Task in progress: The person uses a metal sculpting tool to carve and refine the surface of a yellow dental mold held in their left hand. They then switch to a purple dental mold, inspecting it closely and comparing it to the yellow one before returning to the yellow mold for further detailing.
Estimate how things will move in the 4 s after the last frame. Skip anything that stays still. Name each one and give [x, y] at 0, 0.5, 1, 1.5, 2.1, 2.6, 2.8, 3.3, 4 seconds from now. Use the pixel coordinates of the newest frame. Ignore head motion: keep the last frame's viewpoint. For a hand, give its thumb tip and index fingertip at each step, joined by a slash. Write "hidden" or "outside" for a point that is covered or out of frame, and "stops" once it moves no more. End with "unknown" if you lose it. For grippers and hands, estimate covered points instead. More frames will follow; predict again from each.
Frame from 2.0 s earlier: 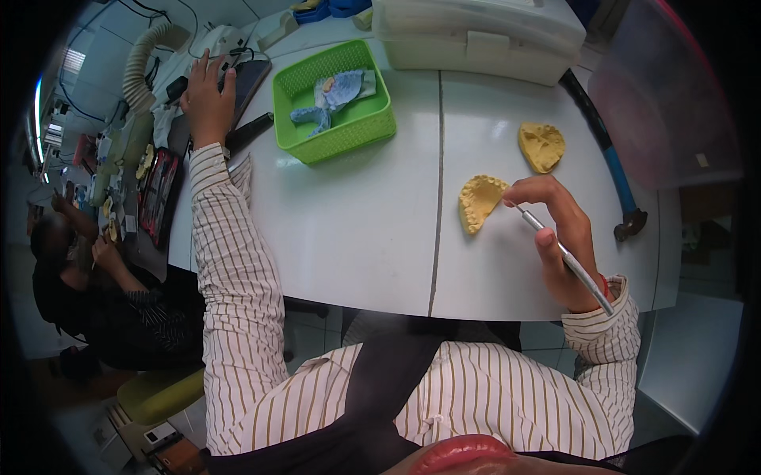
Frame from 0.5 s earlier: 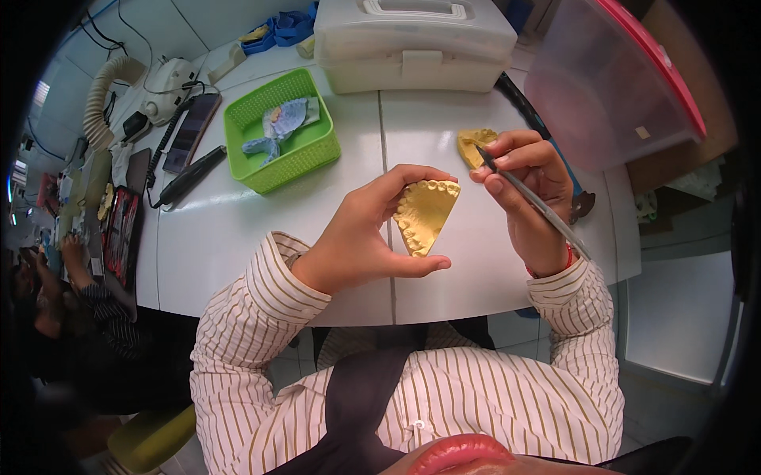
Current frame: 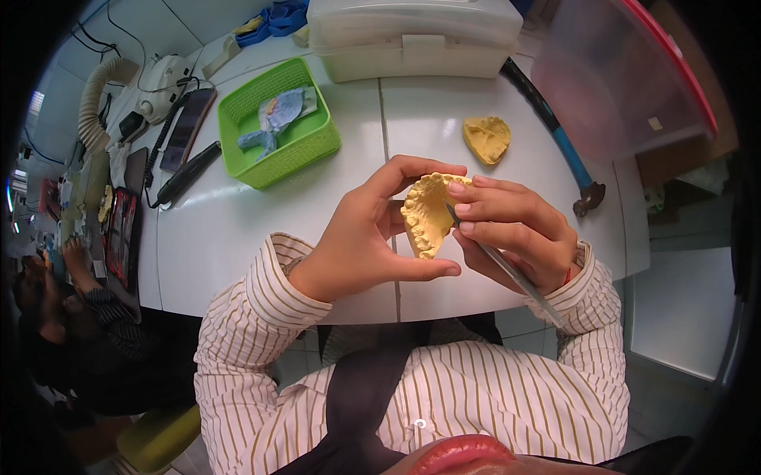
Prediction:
yellow dental mold with teeth: [428, 214] [441, 214] [437, 226] [448, 247] [451, 251] [451, 254] [452, 255] [455, 240] [448, 240]
metal sculpting knife: [507, 267] [515, 260] [524, 259] [532, 268] [532, 272] [534, 272] [535, 271] [568, 249] [571, 244]
left hand: [451, 277]/[451, 165] [458, 277]/[460, 153] [455, 297]/[452, 156] [454, 339]/[474, 159] [455, 341]/[480, 163] [457, 341]/[481, 166] [459, 340]/[485, 168] [463, 329]/[478, 159] [449, 343]/[461, 158]
right hand: [461, 239]/[467, 230] [472, 226]/[479, 215] [475, 232]/[485, 223] [481, 253]/[493, 242] [481, 259]/[491, 245] [483, 262]/[495, 245] [485, 263]/[494, 246] [541, 242]/[552, 214] [552, 249]/[545, 212]

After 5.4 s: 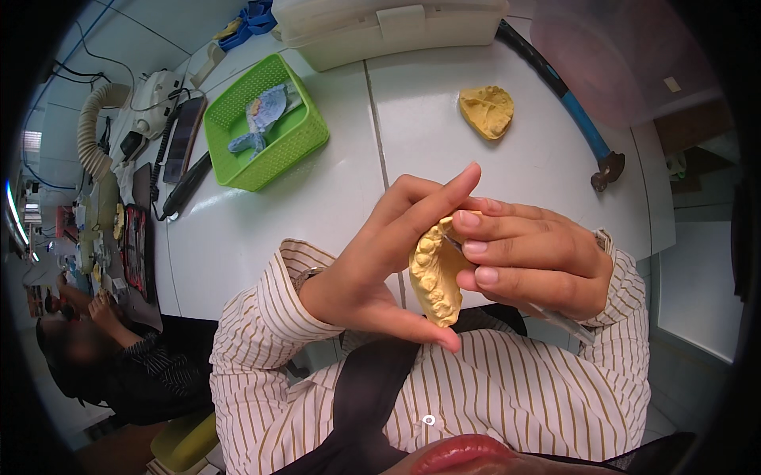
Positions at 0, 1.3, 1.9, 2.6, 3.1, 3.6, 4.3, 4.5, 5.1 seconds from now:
yellow dental mold with teeth: [438, 268] [433, 262] [427, 252] [402, 233] [394, 242] [390, 238] stops
metal sculpting knife: [521, 298] [531, 283] [529, 272] [569, 198] [516, 276] stops
left hand: [448, 360]/[473, 166] [444, 363]/[466, 160] [439, 344]/[446, 153] [321, 218]/[436, 190] [306, 234]/[428, 213] [314, 231]/[422, 213] stops
right hand: [490, 294]/[475, 265] [483, 277]/[488, 262] [480, 261]/[479, 241] [606, 160]/[535, 149] [473, 272]/[468, 254] [469, 268]/[456, 254] [475, 272]/[456, 254] [474, 270]/[459, 255] [471, 269]/[452, 252]

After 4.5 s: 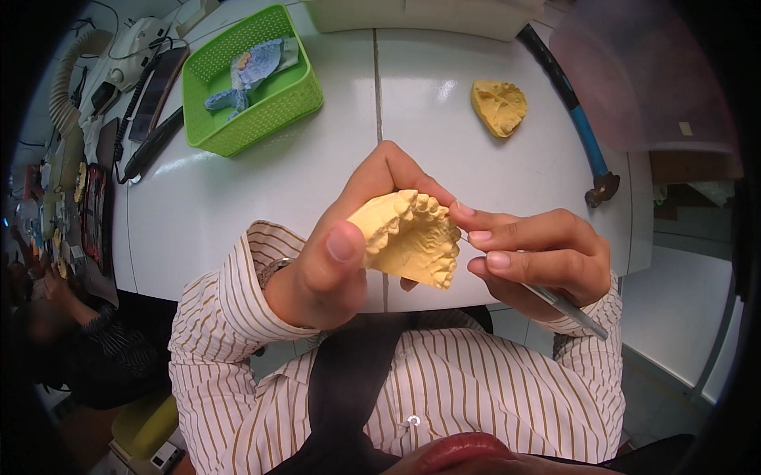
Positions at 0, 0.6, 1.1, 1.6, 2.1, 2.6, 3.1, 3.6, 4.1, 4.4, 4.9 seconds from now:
yellow dental mold with teeth: [409, 237] [405, 237] [414, 238] [415, 239] [416, 235] [416, 240] [416, 241] [419, 238] [441, 230] [447, 240] [446, 245]
metal sculpting knife: [534, 287] [528, 292] [543, 280] [539, 287] [548, 279] [544, 286] [542, 289] [542, 285] [553, 258] [572, 251] [559, 258]
left hand: [335, 227]/[433, 203] [330, 229]/[430, 206] [355, 236]/[431, 194] [357, 245]/[434, 190] [361, 228]/[432, 191] [360, 235]/[432, 195] [367, 240]/[431, 197] [377, 255]/[433, 188] [455, 309]/[453, 158] [444, 341]/[463, 179] [452, 331]/[475, 183]
right hand: [481, 277]/[478, 262] [477, 275]/[467, 257] [480, 263]/[490, 257] [480, 269]/[476, 257] [476, 259]/[486, 252] [483, 272]/[481, 262] [480, 272]/[483, 262] [480, 267]/[487, 256] [495, 244]/[530, 239] [518, 226]/[552, 212] [496, 252]/[522, 223]

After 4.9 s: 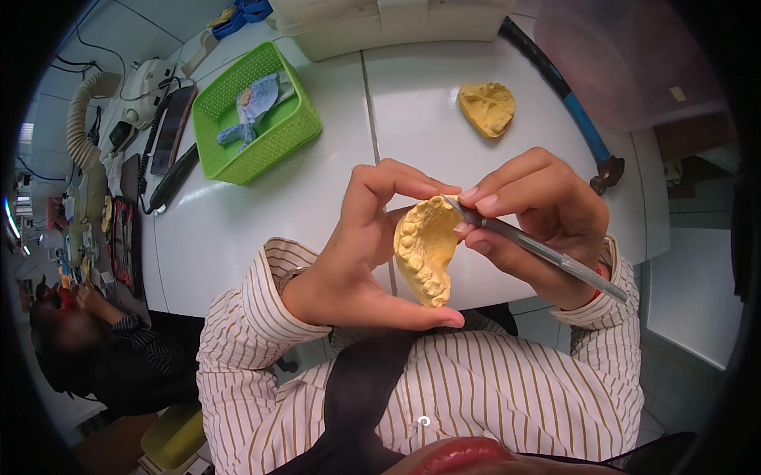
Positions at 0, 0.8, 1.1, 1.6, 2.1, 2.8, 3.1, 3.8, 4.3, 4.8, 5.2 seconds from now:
yellow dental mold with teeth: [427, 247] [421, 248] [422, 246] [421, 245] [421, 245] [421, 245] [430, 245] [434, 278] [429, 264] [422, 258] [424, 257]
metal sculpting knife: [536, 247] [498, 292] [497, 290] [500, 286] [500, 285] [500, 285] [532, 251] [562, 256] [556, 228] [509, 286] [505, 288]
left hand: [447, 330]/[443, 185] [463, 316]/[460, 180] [464, 310]/[459, 181] [461, 304]/[459, 180] [459, 305]/[458, 182] [463, 301]/[457, 179] [458, 335]/[464, 192] [454, 361]/[484, 212] [450, 353]/[466, 199] [461, 329]/[457, 198] [465, 326]/[459, 197]
right hand: [474, 248]/[489, 216] [462, 285]/[446, 254] [462, 283]/[441, 252] [456, 277]/[447, 259] [456, 275]/[447, 255] [452, 269]/[449, 255] [474, 250]/[498, 226] [549, 267]/[554, 224] [562, 220]/[528, 210] [461, 275]/[454, 245] [454, 265]/[456, 249]

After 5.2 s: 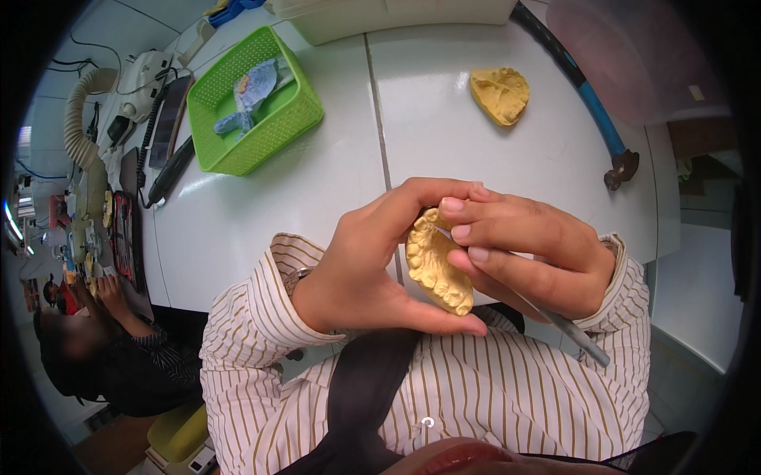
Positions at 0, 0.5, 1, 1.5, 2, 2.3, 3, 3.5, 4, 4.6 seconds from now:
yellow dental mold with teeth: [436, 260] [436, 259] [436, 260] [437, 257] [436, 259] [437, 259] [437, 257] [438, 258] [438, 258] [451, 287]
metal sculpting knife: [523, 297] [521, 301] [523, 297] [523, 295] [524, 296] [525, 293] [529, 287] [530, 288] [532, 286] [591, 249]
right hand: [469, 269]/[472, 254] [471, 277]/[475, 252] [471, 272]/[471, 248] [469, 273]/[476, 250] [470, 272]/[469, 247] [472, 272]/[471, 245] [469, 275]/[470, 246] [468, 273]/[473, 246] [467, 270]/[477, 244] [548, 258]/[575, 222]

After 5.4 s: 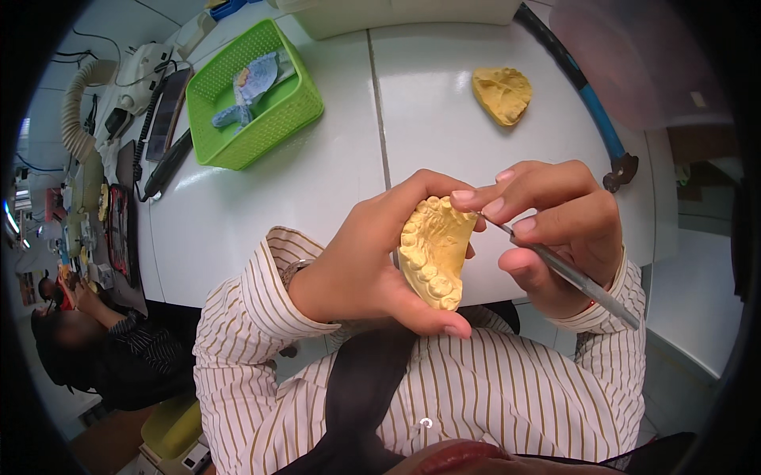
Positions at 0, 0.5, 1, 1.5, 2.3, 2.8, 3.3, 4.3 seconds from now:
yellow dental mold with teeth: [435, 248] [434, 251] [427, 259] [425, 261] [424, 262] [433, 261] [445, 266] [473, 247]
metal sculpting knife: [559, 264] [535, 278] [559, 242] [554, 233] [552, 235] [577, 229] [571, 226] [592, 257]
left hand: [461, 344]/[473, 199] [465, 337]/[471, 199] [457, 347]/[462, 191] [455, 354]/[427, 150] [459, 350]/[428, 152] [445, 356]/[446, 158] [456, 341]/[482, 191] [432, 290]/[483, 187]
right hand: [501, 281]/[528, 231] [463, 256]/[492, 235] [475, 243]/[500, 223] [476, 231]/[500, 228] [473, 239]/[501, 229] [564, 232]/[516, 187] [472, 237]/[503, 207] [493, 260]/[547, 265]

